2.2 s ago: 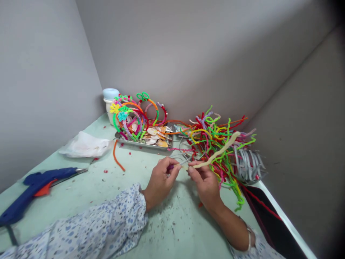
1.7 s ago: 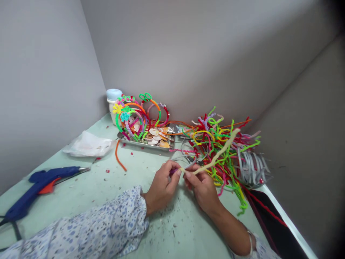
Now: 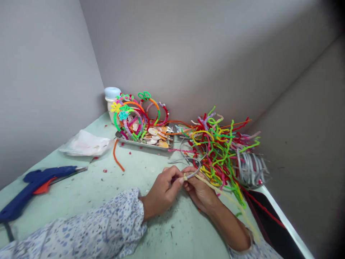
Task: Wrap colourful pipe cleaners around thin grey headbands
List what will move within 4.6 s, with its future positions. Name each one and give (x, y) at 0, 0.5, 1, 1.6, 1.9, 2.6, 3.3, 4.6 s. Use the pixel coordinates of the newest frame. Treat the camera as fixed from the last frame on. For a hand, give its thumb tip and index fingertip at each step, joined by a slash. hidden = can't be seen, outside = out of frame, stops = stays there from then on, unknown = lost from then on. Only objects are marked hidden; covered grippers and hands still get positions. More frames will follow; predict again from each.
pale yellow pipe cleaner: (229, 198) (214, 173) (201, 170) (199, 170) (188, 162) (196, 169) (211, 152) (208, 164)
thin grey headband, partly wrapped: (197, 171) (197, 171) (193, 168) (190, 166) (189, 162) (187, 168) (187, 165) (188, 168)
left hand: (183, 179)/(185, 184) (183, 179)/(185, 185) (182, 176)/(183, 182) (184, 177)/(189, 179) (179, 172)/(183, 171) (182, 178)/(186, 180) (179, 173)/(182, 176) (183, 179)/(187, 182)
right hand: (185, 175)/(185, 173) (184, 172)/(186, 180) (187, 175)/(184, 173) (192, 169)/(185, 170) (196, 168)/(192, 168) (185, 179)/(183, 167) (189, 179)/(191, 165) (190, 174)/(188, 175)

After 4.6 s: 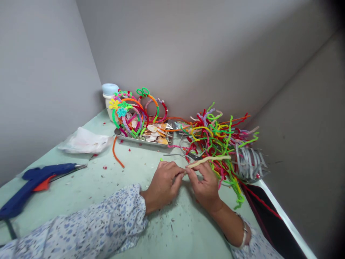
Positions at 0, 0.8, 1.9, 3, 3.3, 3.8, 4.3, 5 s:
pale yellow pipe cleaner: (208, 159) (210, 158) (213, 160) (216, 173) (217, 178) (218, 192) (223, 182) (221, 182)
left hand: (182, 174)/(187, 177) (181, 170)/(184, 174) (178, 168)/(181, 172) (179, 168)/(179, 172) (179, 168)/(179, 172) (179, 168)/(179, 172) (179, 167)/(178, 170) (179, 168)/(178, 170)
right hand: (189, 169)/(188, 171) (192, 170)/(189, 171) (188, 175)/(184, 174) (185, 179)/(181, 175) (185, 180)/(181, 175) (184, 179)/(181, 175) (186, 176)/(186, 173) (186, 172)/(184, 172)

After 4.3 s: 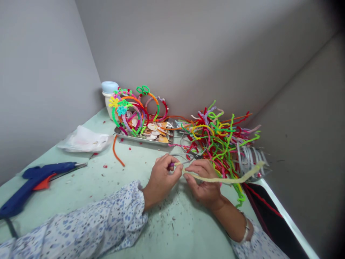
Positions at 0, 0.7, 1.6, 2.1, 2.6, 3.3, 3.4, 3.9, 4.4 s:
pale yellow pipe cleaner: (224, 181) (222, 181) (219, 176) (220, 174) (219, 172) (221, 173) (221, 172) (226, 172) (222, 172)
thin grey headband, partly wrapped: (188, 162) (188, 162) (189, 163) (192, 163) (194, 163) (197, 167) (196, 167) (194, 162) (199, 165)
left hand: (180, 166)/(179, 169) (180, 166)/(179, 168) (181, 167)/(181, 166) (180, 169)/(180, 168) (183, 170)/(181, 171) (184, 172)/(184, 173) (185, 173)/(184, 173) (181, 166)/(181, 170) (185, 168)/(182, 176)
right hand: (187, 174)/(187, 171) (187, 171)/(185, 171) (186, 170)/(186, 172) (185, 168)/(184, 172) (186, 168)/(184, 170) (186, 169)/(184, 171) (186, 169)/(184, 172) (187, 166)/(187, 171) (189, 165)/(186, 170)

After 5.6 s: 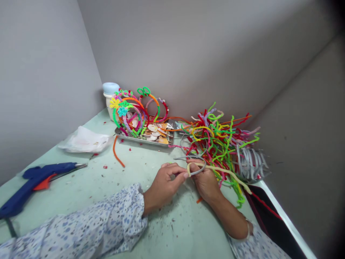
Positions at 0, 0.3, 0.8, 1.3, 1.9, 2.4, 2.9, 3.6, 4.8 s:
pale yellow pipe cleaner: (218, 169) (210, 165) (204, 160) (190, 165) (186, 143) (185, 147) (190, 148) (191, 150) (201, 155)
thin grey headband, partly wrapped: (201, 169) (198, 165) (198, 166) (208, 187) (196, 161) (192, 160) (187, 159) (187, 162) (184, 162)
left hand: (188, 173)/(191, 177) (185, 170)/(187, 174) (185, 173)/(186, 176) (194, 188)/(194, 192) (184, 171)/(187, 171) (184, 171)/(185, 172) (184, 173)/(184, 175) (181, 172)/(183, 174) (181, 171)/(183, 174)
right hand: (191, 164)/(186, 163) (187, 166)/(185, 171) (195, 161)/(189, 165) (191, 163)/(186, 168) (189, 168)/(185, 169) (188, 169)/(186, 163) (186, 169)/(185, 170) (187, 167)/(186, 171) (185, 171)/(184, 170)

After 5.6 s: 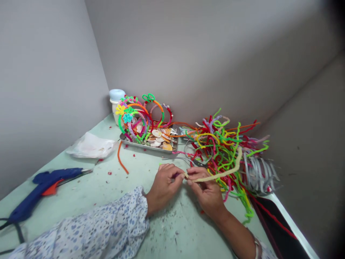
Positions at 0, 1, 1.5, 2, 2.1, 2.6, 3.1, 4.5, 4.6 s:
pale yellow pipe cleaner: (220, 175) (224, 193) (223, 195) (223, 190) (224, 185) (228, 203) (225, 212) (215, 224) (213, 224)
right hand: (190, 182)/(189, 181) (190, 183)/(186, 182) (189, 185)/(184, 182) (192, 177)/(189, 173) stops

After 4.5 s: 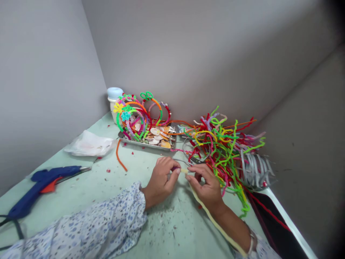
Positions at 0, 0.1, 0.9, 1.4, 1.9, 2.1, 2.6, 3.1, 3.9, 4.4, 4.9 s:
pale yellow pipe cleaner: (211, 218) (209, 218) (199, 198) (187, 175) (184, 174) (184, 172) (187, 167) (192, 163) (208, 164) (208, 159) (211, 162)
left hand: (179, 170)/(180, 173) (179, 170)/(180, 174) (180, 173)/(182, 177) (180, 174)/(182, 178) (184, 176)/(183, 176) (183, 176)/(183, 178) (182, 177)/(181, 180) (184, 179)/(185, 182) (183, 178)/(183, 182) (184, 176)/(183, 181) (182, 174)/(185, 177)
right hand: (189, 175)/(188, 171) (189, 176)/(188, 171) (192, 176)/(190, 175) (191, 176)/(189, 176) (189, 177)/(186, 174) (190, 178)/(184, 173) (190, 180)/(184, 168) (190, 177)/(188, 165) (189, 177)/(186, 178) stops

